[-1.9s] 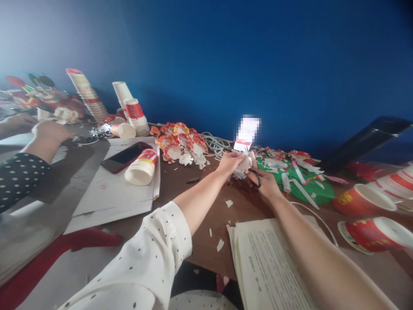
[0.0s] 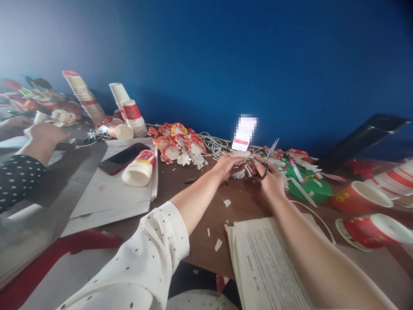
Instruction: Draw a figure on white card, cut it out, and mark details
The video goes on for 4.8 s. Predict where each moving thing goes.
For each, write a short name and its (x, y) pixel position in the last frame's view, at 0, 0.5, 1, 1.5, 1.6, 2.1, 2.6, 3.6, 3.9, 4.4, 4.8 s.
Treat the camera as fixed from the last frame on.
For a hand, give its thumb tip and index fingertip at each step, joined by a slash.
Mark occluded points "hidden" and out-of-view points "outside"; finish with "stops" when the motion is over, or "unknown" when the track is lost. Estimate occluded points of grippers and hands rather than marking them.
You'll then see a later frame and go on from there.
black-handled scissors: (267, 159) (270, 159) (270, 159) (271, 160) (268, 159) (264, 160) (248, 167) stops
white card figure cutout: (243, 156) (247, 158) (247, 157) (250, 154) (248, 154) (244, 153) (239, 145) stops
left hand: (248, 158)/(244, 154) (253, 164)/(249, 160) (250, 162)/(246, 157) (256, 161)/(249, 161) (255, 160)/(247, 161) (253, 160)/(246, 159) (245, 152)/(237, 156) stops
right hand: (255, 161)/(255, 157) (255, 161)/(258, 154) (256, 163)/(258, 156) (256, 162)/(260, 155) (253, 163)/(257, 156) (250, 163)/(252, 157) (241, 168)/(238, 169) stops

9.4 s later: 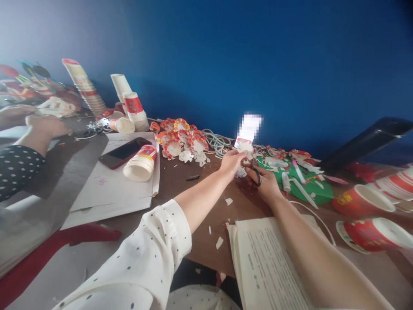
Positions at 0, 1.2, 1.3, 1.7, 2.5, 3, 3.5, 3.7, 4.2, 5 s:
black-handled scissors: (253, 167) (256, 165) (256, 165) (256, 165) (255, 165) (272, 158) (278, 157) (277, 156) (269, 159) (267, 159)
white card figure cutout: (246, 149) (249, 152) (249, 152) (249, 152) (249, 153) (249, 153) (257, 159) (255, 160) (250, 157) (255, 158)
left hand: (247, 152)/(245, 156) (249, 151)/(246, 157) (248, 152)/(246, 156) (249, 153)/(248, 154) (248, 153)/(247, 154) (252, 155)/(248, 155) (254, 161)/(250, 162) (252, 160)/(248, 160) (247, 158)/(245, 157) (253, 161)/(248, 158)
right hand: (246, 167)/(242, 167) (249, 166)/(246, 169) (249, 166)/(246, 170) (248, 165)/(248, 172) (247, 166)/(246, 169) (258, 160)/(260, 155) (263, 161)/(265, 153) (262, 161)/(265, 153) (255, 163)/(256, 156) (254, 163)/(256, 161)

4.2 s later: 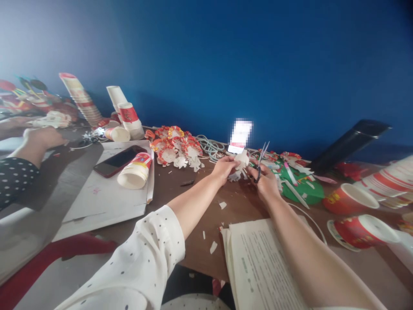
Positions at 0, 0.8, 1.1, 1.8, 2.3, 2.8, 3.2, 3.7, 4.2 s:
white card figure cutout: (242, 161) (247, 162) (250, 161) (248, 157) (247, 157) (248, 157) (249, 158) (251, 161) (252, 160)
left hand: (240, 162)/(237, 161) (245, 165)/(240, 162) (248, 167)/(242, 164) (247, 166)/(241, 163) (247, 167)/(242, 163) (247, 167)/(242, 164) (248, 169)/(243, 165) (248, 166)/(243, 165) (246, 163)/(242, 162)

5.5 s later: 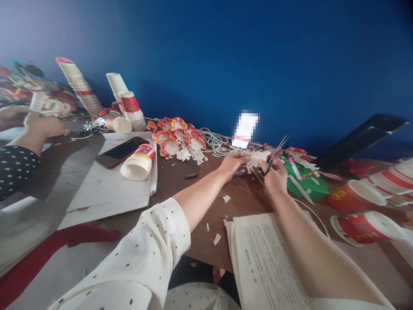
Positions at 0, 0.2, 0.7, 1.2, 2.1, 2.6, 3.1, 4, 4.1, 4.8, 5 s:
black-handled scissors: (272, 157) (269, 156) (276, 157) (243, 167) (247, 165) stops
white card figure cutout: (257, 158) (254, 160) (258, 159) (240, 139) (249, 147) (252, 149) stops
left hand: (252, 157)/(248, 158) (250, 156)/(247, 157) (252, 161)/(250, 161) (236, 145)/(235, 146) (242, 150)/(242, 153) (245, 152)/(244, 155) stops
right hand: (258, 160)/(263, 159) (254, 161)/(258, 158) (263, 156)/(265, 152) (236, 169)/(237, 171) (237, 169)/(236, 166) (241, 165)/(241, 169) (241, 166)/(241, 170) (241, 165)/(242, 172) (241, 165)/(244, 173) (240, 166)/(242, 172) (241, 165)/(239, 168)

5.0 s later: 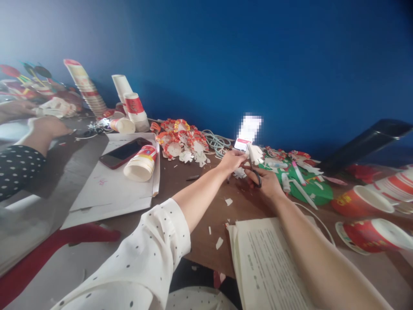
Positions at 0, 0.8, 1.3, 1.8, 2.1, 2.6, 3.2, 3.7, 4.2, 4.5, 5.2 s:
right hand: (244, 168)/(242, 171) (243, 169)/(254, 182) (243, 169)/(253, 181) (244, 169)/(242, 171) (243, 171)/(239, 171) (244, 169)/(241, 170) (244, 168)/(242, 172) (244, 168)/(244, 174) (245, 169)/(243, 171) (244, 168)/(242, 171) (244, 168)/(245, 175)

